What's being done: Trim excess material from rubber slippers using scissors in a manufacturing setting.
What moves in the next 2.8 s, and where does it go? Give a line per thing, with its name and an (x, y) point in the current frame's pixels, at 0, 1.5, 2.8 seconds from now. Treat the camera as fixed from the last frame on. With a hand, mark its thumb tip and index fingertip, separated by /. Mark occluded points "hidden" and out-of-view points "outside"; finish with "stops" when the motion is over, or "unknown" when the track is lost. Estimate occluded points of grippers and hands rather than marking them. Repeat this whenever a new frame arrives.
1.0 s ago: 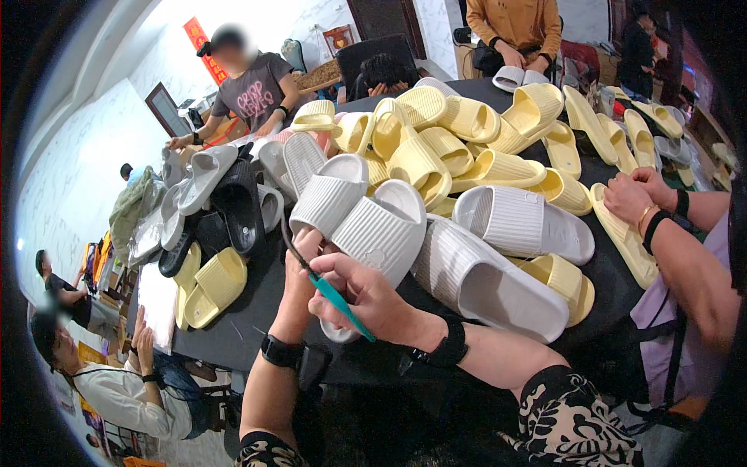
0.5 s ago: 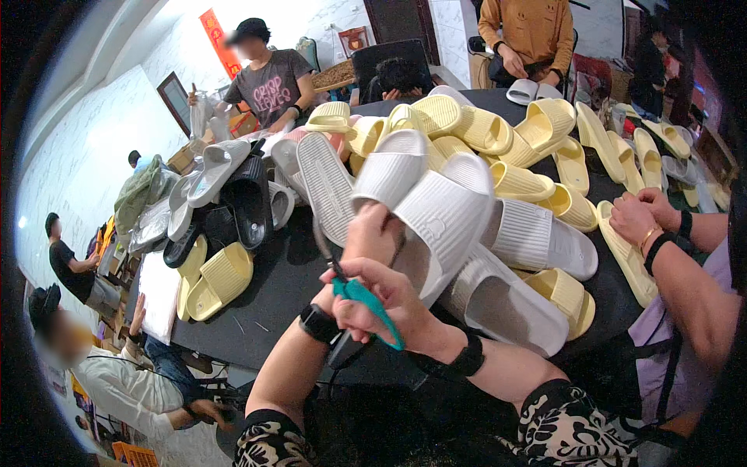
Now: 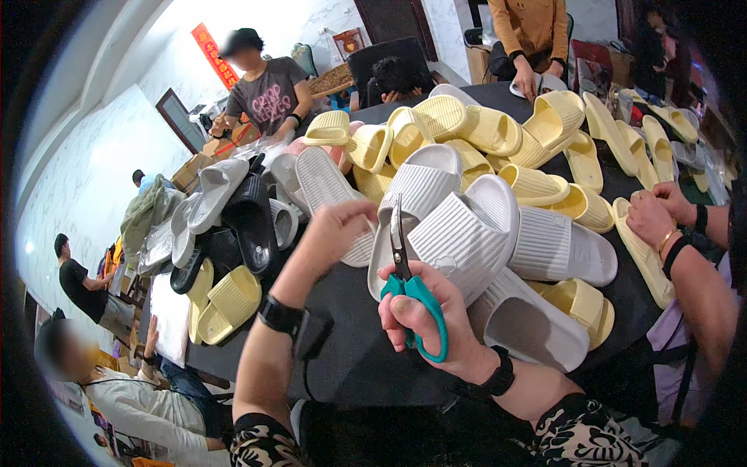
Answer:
teal-handled scissors: (406, 285) (390, 300) (374, 327)
pair of yellow ribbed slippers: (348, 137) (308, 176) (249, 259)
left hand: (364, 220)/(373, 210) (278, 124)/(282, 129) (191, 124)/(198, 126)
right hand: (395, 297)/(382, 274) (382, 310)/(367, 290) (365, 356)/(345, 324)

